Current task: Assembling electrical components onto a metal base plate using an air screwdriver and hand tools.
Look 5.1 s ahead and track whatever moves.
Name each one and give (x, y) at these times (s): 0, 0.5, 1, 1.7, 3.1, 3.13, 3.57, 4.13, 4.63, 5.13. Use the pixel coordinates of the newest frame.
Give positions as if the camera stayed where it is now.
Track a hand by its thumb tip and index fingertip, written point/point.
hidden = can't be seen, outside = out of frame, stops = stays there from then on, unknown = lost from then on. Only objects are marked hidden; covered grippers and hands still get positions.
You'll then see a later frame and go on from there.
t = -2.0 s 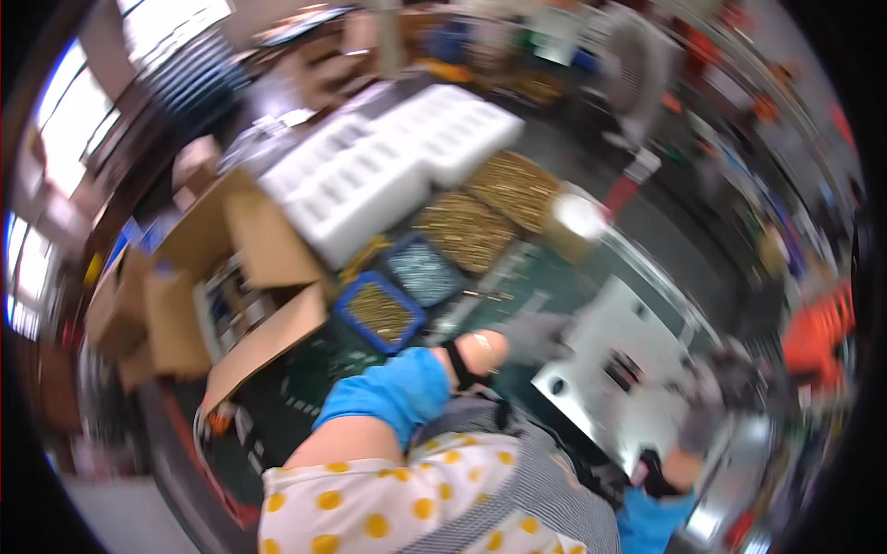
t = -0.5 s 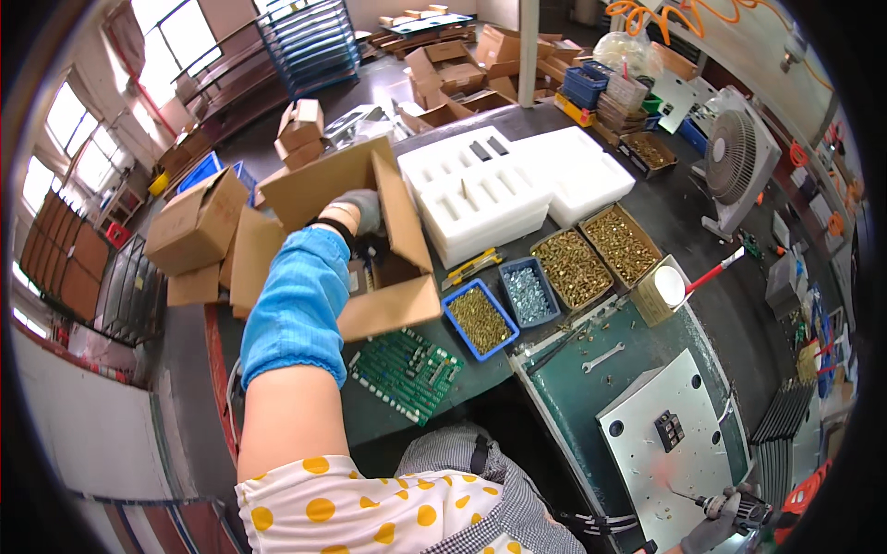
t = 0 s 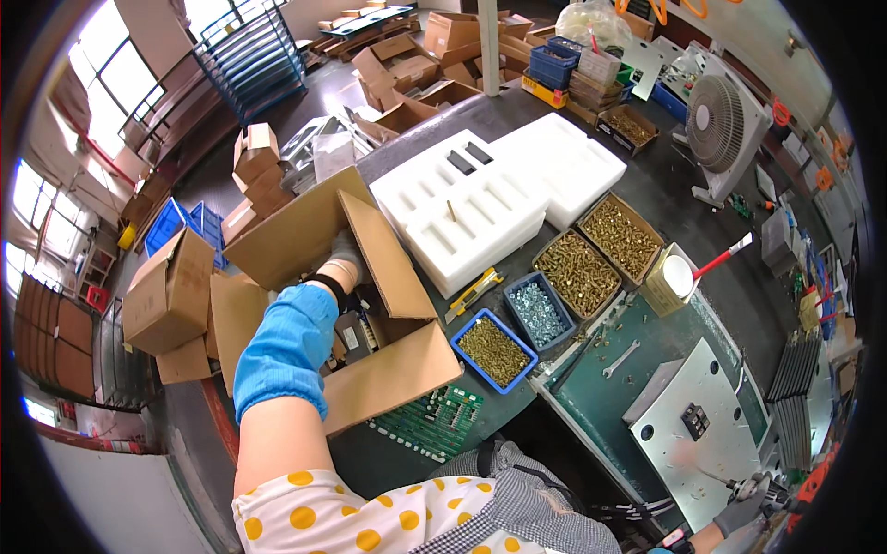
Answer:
air screwdriver with orange coiled hose: (762, 490) (764, 486) (769, 473) (745, 544) (747, 531) (748, 531) (753, 516) (750, 505) hidden (776, 518)
transformer with blue and black wires: hidden (326, 279) (335, 294) (727, 452) (713, 464) stops
thin white foam sheet: hidden hidden (394, 266) (511, 368) stops
left hand: (377, 261)/(374, 238) (365, 256)/(376, 241) (343, 325)/(307, 243) (690, 471)/(764, 416) (703, 306)/(694, 274) (685, 286)/(675, 257) (597, 237)/(596, 222) (666, 272)/(662, 267) (733, 400)/(722, 403) (746, 436)/(734, 444)
right hand: (767, 477)/(764, 475) (763, 472)/(764, 468) (766, 459)/(768, 454) (742, 526)/(760, 520) (736, 518)/(760, 504) (736, 519)/(759, 506) (743, 495)/(757, 486) (743, 494)/(758, 483) unknown

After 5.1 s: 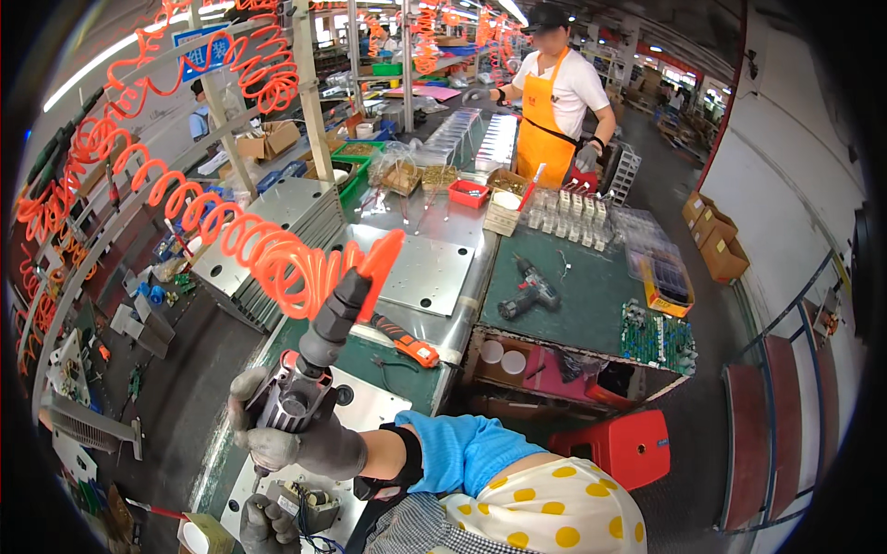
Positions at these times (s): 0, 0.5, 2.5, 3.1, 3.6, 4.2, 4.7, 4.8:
air screwdriver with orange coiled hose: (301, 388) (312, 395) (286, 395) (232, 471) (228, 451) (227, 443) (225, 449) (229, 442)
left hand: (248, 507)/(265, 509) (241, 486)/(257, 488) (333, 537)/(262, 506) (333, 529)/(275, 499) (335, 522)/(269, 492) (335, 524)/(270, 495) (334, 529)/(269, 495) (318, 527)/(261, 500)
right hand: (248, 439)/(233, 388) (259, 437)/(250, 386) (263, 438)/(249, 403) (245, 494)/(212, 466) (238, 484)/(211, 455) (237, 477)/(210, 453) stops

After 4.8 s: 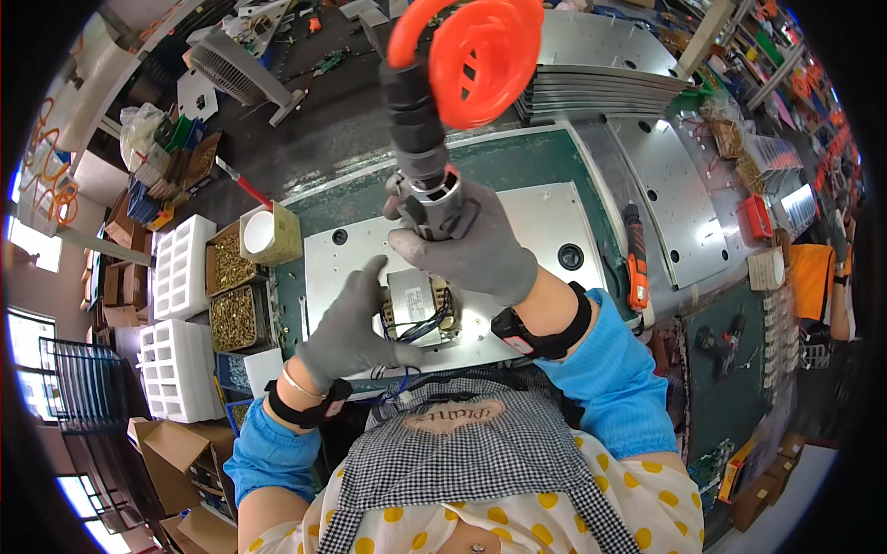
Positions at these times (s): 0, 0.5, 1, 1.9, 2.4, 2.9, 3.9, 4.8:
air screwdriver with orange coiled hose: (435, 198) (475, 185) (479, 203) (628, 194) (611, 196) (634, 198) (639, 225) (611, 243)
small brass screw: hidden hidden hidden hidden hidden (436, 220) (377, 263) hidden
left hand: (411, 343)/(381, 264) (347, 294)/(356, 266) (425, 322)/(400, 255) (425, 264)/(432, 231) (439, 259)/(447, 234) (429, 237)/(434, 228) (356, 242)/(396, 244) (422, 353)/(388, 253)
right hand: (395, 242)/(394, 178) (419, 231)/(427, 180) (430, 238)/(434, 190) (522, 195)/(548, 141) (538, 187)/(567, 150) (584, 180)/(620, 128) (621, 186)/(630, 152) (522, 264)/(545, 189)

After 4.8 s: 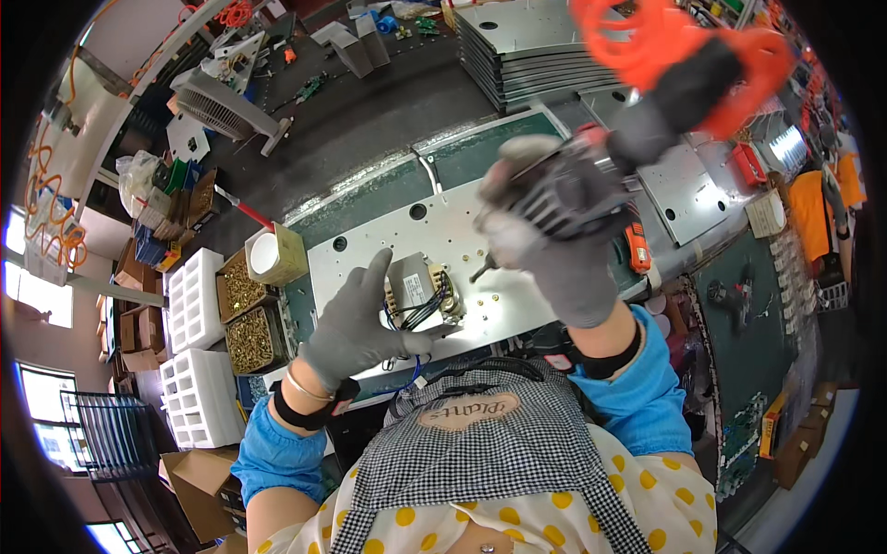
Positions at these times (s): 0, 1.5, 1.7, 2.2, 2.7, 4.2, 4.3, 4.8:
air screwdriver with orange coiled hose: (575, 187) (380, 196) (387, 195) (390, 182) (408, 165) (548, 207) (540, 199) (492, 172)
right hand: (495, 222)/(502, 152) (374, 236)/(369, 172) (376, 237)/(372, 178) (375, 229)/(374, 169) (382, 210)/(384, 155) (466, 237)/(483, 180) (460, 230)/(474, 174) (433, 212)/(440, 161)

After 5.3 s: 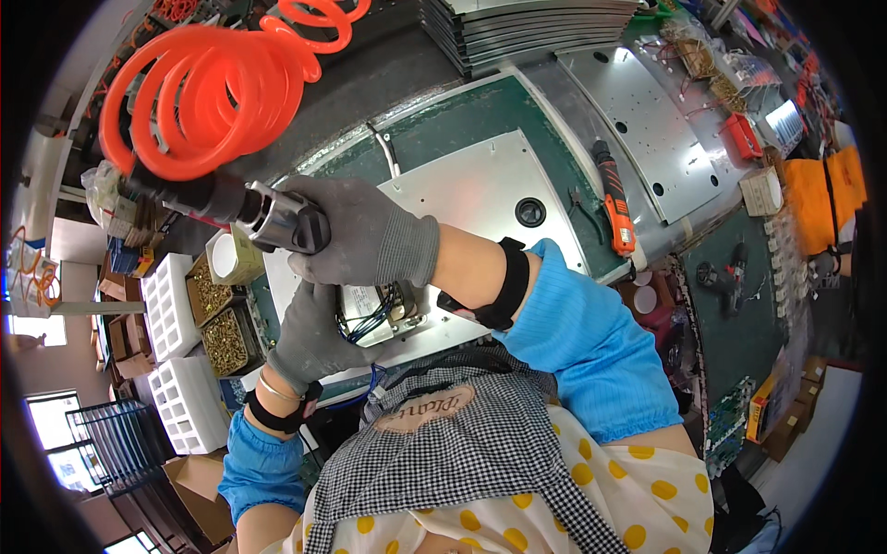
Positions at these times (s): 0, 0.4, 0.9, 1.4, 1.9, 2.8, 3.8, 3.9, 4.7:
air screwdriver with orange coiled hose: (273, 217) (279, 218) (505, 157) (497, 297) (320, 298) (683, 278) (731, 366) (702, 375) (360, 378)
small brass screw: hidden hidden hidden hidden (322, 314) (414, 300) (441, 400) (409, 410) hidden
left hand: (383, 348)/(348, 259) (392, 348)/(352, 257) (394, 346)/(352, 256) (300, 323)/(310, 298) (297, 322)/(323, 303) (389, 267)/(408, 258) (398, 356)/(357, 286) (392, 352)/(350, 286) (363, 338)/(364, 325)
right hand: (301, 262)/(280, 206) (301, 263)/(283, 205) (404, 227)/(388, 129) (456, 290)/(448, 103) (293, 296)/(267, 164) (627, 256)/(655, 207) (580, 340)/(579, 269) (550, 359)/(567, 273) (330, 378)/(299, 343)

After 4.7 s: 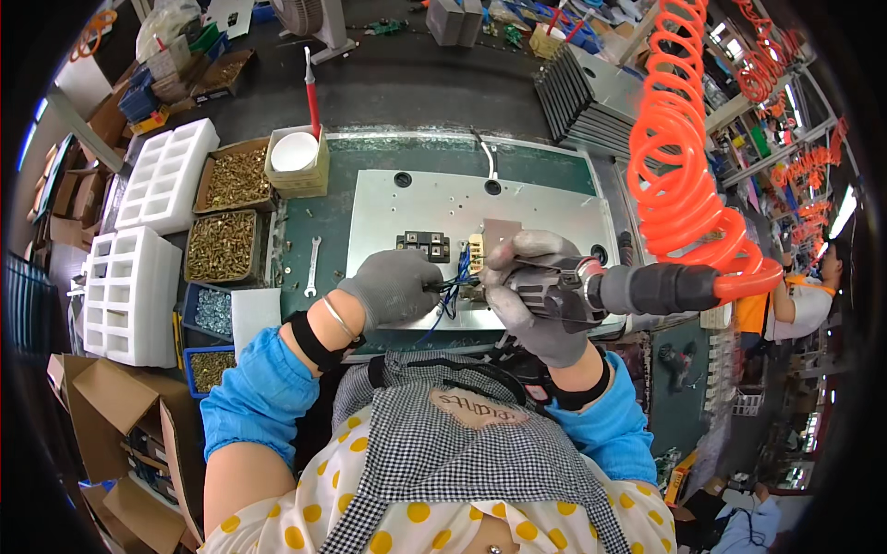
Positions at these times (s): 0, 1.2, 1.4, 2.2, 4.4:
air screwdriver with orange coiled hose: (571, 289) (532, 241) (580, 241) (689, 273) (473, 162)
left hand: (432, 297)/(431, 287) (408, 263)/(425, 251) (415, 265)/(429, 250) (447, 242)/(458, 273) (393, 226)/(404, 236)
right hand: (490, 298)/(517, 244) (465, 266)/(482, 210) (498, 263)/(521, 200) (646, 260)/(694, 204) (450, 183)/(473, 139)

